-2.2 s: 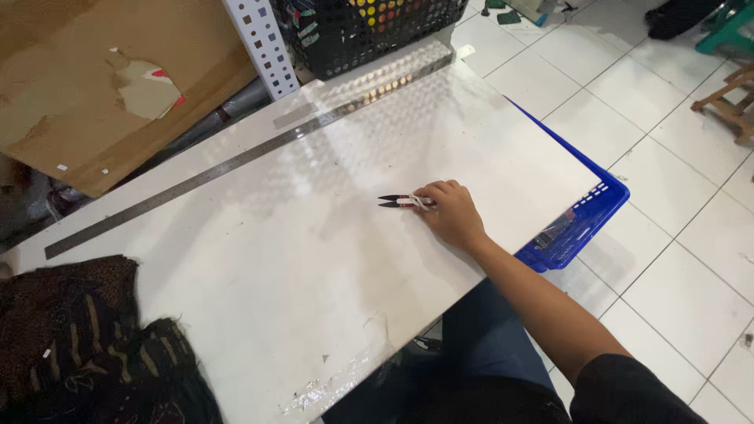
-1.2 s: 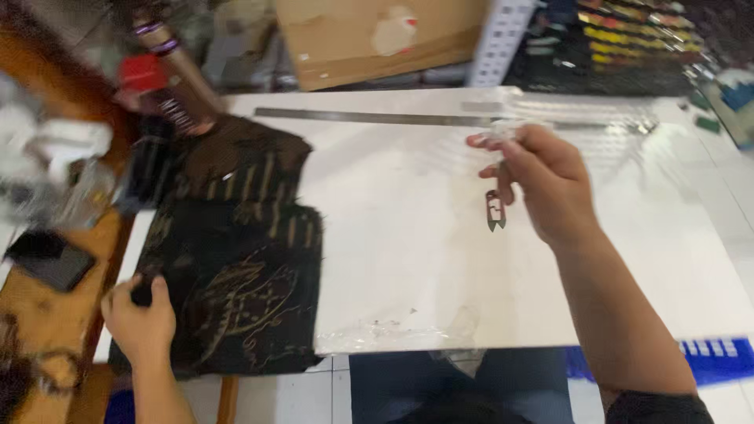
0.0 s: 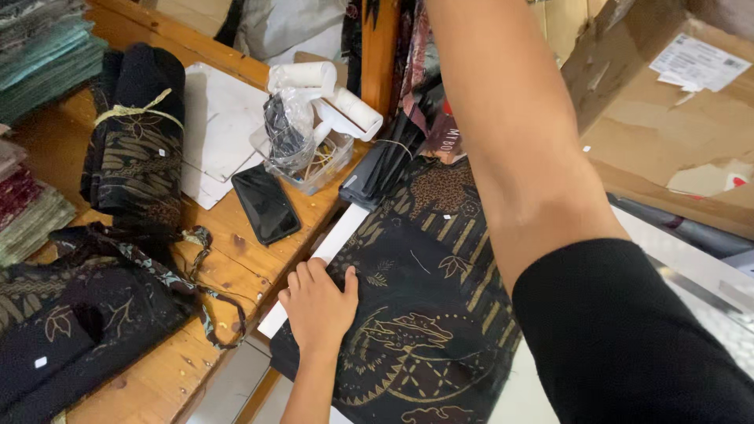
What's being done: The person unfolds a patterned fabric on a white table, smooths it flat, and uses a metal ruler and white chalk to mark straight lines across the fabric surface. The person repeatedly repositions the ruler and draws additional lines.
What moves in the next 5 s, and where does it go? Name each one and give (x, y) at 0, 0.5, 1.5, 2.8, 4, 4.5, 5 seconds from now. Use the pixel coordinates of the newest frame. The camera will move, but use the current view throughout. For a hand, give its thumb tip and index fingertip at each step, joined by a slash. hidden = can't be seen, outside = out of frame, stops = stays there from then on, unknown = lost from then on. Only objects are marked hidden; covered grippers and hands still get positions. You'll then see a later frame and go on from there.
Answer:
black and gold patterned fabric panel: (406, 300) (406, 300) (406, 300) (420, 297) (428, 314) outside outside
left hand: (351, 270)/(324, 266) (350, 256)/(325, 254) (480, 361)/(466, 333) (456, 340)/(443, 353) (407, 383)/(409, 356) outside outside/(518, 422)

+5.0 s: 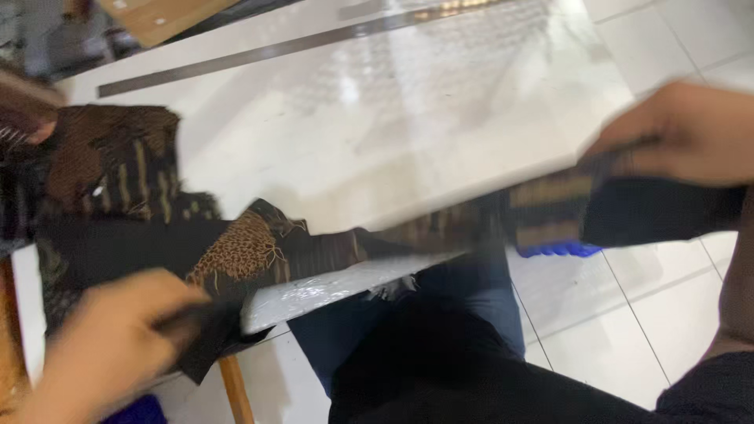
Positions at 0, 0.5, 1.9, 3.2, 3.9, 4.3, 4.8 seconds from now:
black and gold patterned fabric panel: (412, 233) (415, 162) (444, 164) (449, 135) (453, 141) (460, 144) (473, 147)
left hand: (154, 304)/(153, 278) (202, 245)/(213, 234) (144, 338)/(98, 361) (415, 133)/(395, 77) (342, 117)/(309, 74) (338, 125)/(293, 84) (364, 138)/(332, 92)
right hand: (619, 173)/(590, 165) (602, 183)/(581, 161) (607, 175)/(607, 135) (490, 134)/(502, 85) (652, 131)/(700, 105) (633, 126)/(690, 93) (604, 130)/(638, 88)

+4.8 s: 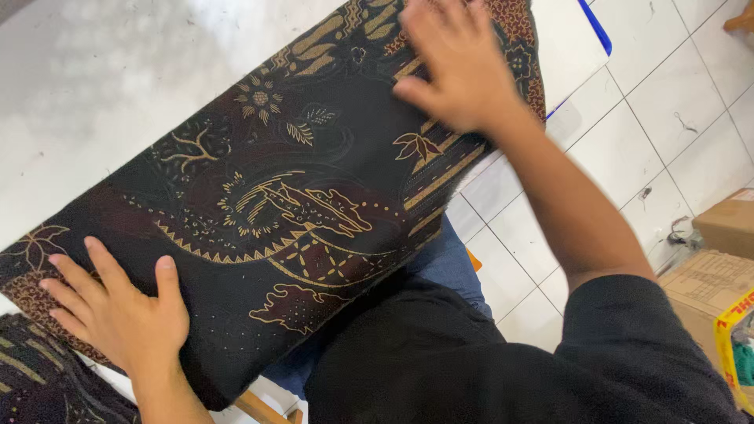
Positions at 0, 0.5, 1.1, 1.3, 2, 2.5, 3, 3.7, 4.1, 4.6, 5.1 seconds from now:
black and gold patterned fabric panel: (283, 200) (357, 126) (357, 126) (357, 126) (357, 126) (357, 126) (357, 126) (282, 209) (278, 206) (279, 205) (287, 204)
left hand: (169, 262)/(88, 244) (175, 246)/(74, 243) (412, 264)/(413, 241) (405, 277)/(407, 257) (403, 285)/(402, 278) (400, 284)/(400, 273) (421, 253)/(413, 253) (176, 305)/(104, 291) (178, 303)/(103, 296) (183, 305)/(108, 299) (190, 306)/(113, 304)
right hand: (401, 90)/(407, 15) (427, 1)/outside (227, 221)/(169, 163) (220, 189)/(192, 171) (232, 203)/(241, 196) (239, 200)/(213, 188) (251, 203)/(228, 171) (352, 119)/(332, 50) (371, 101)/(364, 30) (371, 92)/(361, 22) (376, 84)/(367, 17)

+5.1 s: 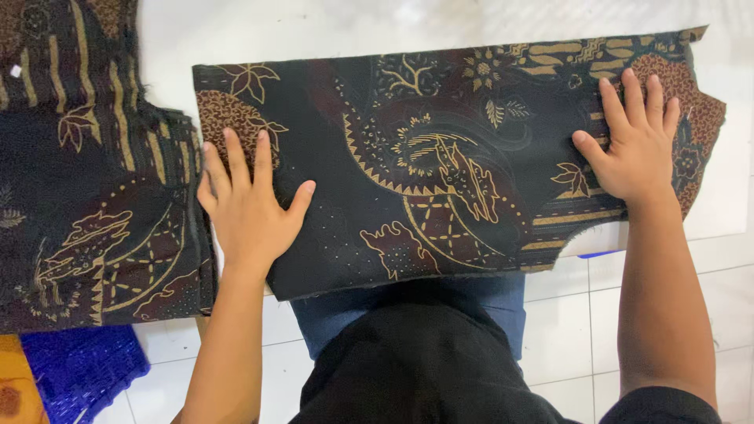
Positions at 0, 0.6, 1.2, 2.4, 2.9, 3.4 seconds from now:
long metal ruler: outside outside outside (464, 81) (506, 103) (444, 83)
left hand: (308, 184)/(261, 135) (302, 185)/(254, 135) (290, 191)/(248, 141) (264, 173)/(246, 152) (290, 184)/(270, 152) (312, 161)/(271, 122)
right hand: (574, 135)/(605, 86) (585, 119)/(613, 73) outside (530, 102)/(544, 71) (570, 119)/(578, 90) (534, 125)/(565, 79)

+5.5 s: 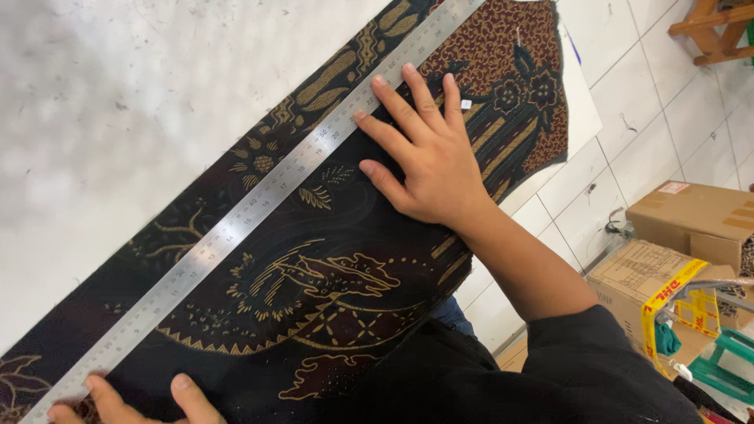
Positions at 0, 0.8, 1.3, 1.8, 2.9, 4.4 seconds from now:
long metal ruler: (277, 183) (254, 187) (219, 205) (216, 206) (228, 197) (235, 186)
left hand: (177, 366)/(88, 373) (178, 365)/(61, 390) (160, 362)/(51, 382) (165, 367)/(46, 385) (162, 369)/(43, 384) (166, 365)/(51, 378)
right hand: (363, 165)/(360, 116) (363, 165)/(351, 110) (363, 163)/(357, 97) (365, 163)/(356, 95) (367, 154)/(360, 92) (370, 151)/(362, 86)

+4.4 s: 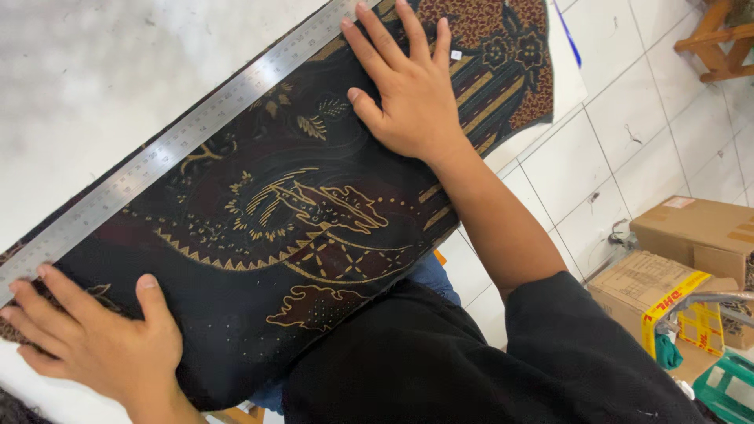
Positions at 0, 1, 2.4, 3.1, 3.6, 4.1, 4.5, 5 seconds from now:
long metal ruler: (224, 106) (201, 127) (237, 129) (243, 127) (254, 125) (255, 128) stops
left hand: (147, 270)/(42, 269) (155, 279)/(47, 276) (142, 281)/(65, 276) (146, 290)/(60, 279) (162, 283)/(74, 276) (163, 292)/(82, 280) (163, 299)/(87, 289) (160, 289)/(86, 279)
right hand: (354, 93)/(346, 24) (338, 99)/(332, 30) (349, 88)/(356, 39) (357, 99)/(357, 37) (360, 101)/(360, 45) (366, 95)/(362, 52) (368, 92)/(361, 51) (372, 93)/(364, 54)

